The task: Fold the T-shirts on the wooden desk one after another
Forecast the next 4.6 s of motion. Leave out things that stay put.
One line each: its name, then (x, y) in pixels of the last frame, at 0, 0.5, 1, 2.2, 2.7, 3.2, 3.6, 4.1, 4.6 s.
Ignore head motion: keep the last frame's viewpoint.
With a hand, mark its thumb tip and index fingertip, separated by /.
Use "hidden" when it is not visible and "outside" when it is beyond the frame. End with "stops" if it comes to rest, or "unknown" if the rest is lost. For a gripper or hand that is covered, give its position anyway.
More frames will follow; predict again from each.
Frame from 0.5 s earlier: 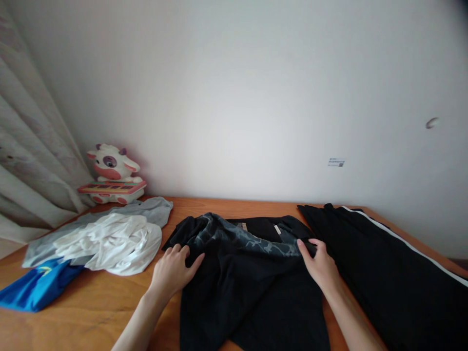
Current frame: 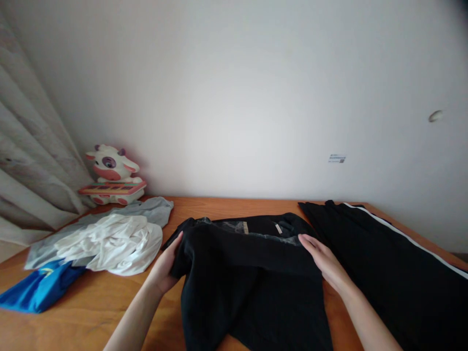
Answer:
black T-shirt with gray marbled panel: (245, 259) (245, 266) (245, 274) (243, 281) (247, 281) (249, 287) stops
left hand: (185, 234)/(193, 238) (163, 232)/(161, 254) (193, 250)/(192, 241) (187, 243)/(181, 231) (183, 241)/(184, 236) (188, 251)/(190, 263) (201, 261)/(207, 249) (191, 249)/(193, 252) (205, 253)/(207, 248)

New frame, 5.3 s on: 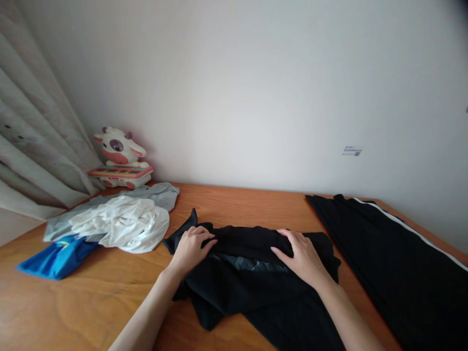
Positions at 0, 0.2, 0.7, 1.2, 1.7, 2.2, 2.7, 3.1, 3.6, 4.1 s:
left hand: (216, 239)/(217, 237) (214, 232)/(215, 233) (224, 251)/(224, 254) (220, 248)/(223, 248) (225, 254)/(225, 243) (217, 246)/(218, 243) (207, 245)/(206, 243) (193, 225)/(199, 237) (207, 248)/(211, 252) (182, 224)/(178, 225)
right hand: (279, 244)/(278, 237) (284, 238)/(279, 235) (279, 247)/(277, 249) (282, 249)/(280, 251) (289, 244)/(280, 241) (288, 245)/(282, 246) (291, 241)/(291, 238) (306, 233)/(308, 248) (306, 253)/(302, 249) (310, 236)/(301, 227)

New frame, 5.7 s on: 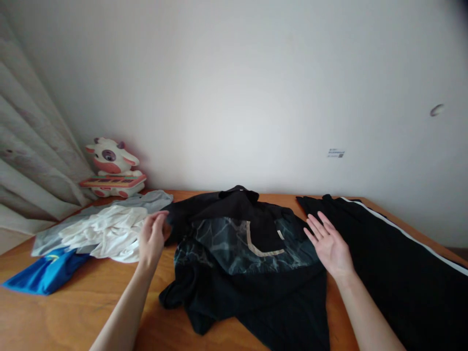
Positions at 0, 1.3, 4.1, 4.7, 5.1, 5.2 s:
left hand: (163, 215)/(169, 211) (191, 237)/(195, 233) (190, 209)/(186, 208) (210, 206)/(202, 204) (214, 221)/(212, 210) (209, 219)/(213, 210)
right hand: (324, 220)/(318, 212) (308, 215)/(305, 219) (278, 234)/(280, 228) stops

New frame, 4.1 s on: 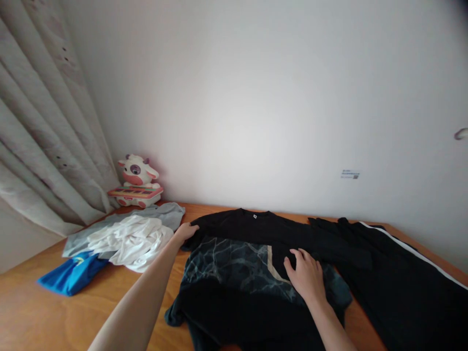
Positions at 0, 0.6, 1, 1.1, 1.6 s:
left hand: (201, 222)/(198, 220) (221, 221)/(213, 218) (223, 236)/(223, 225) (219, 234)/(223, 225) (186, 221)/(189, 211)

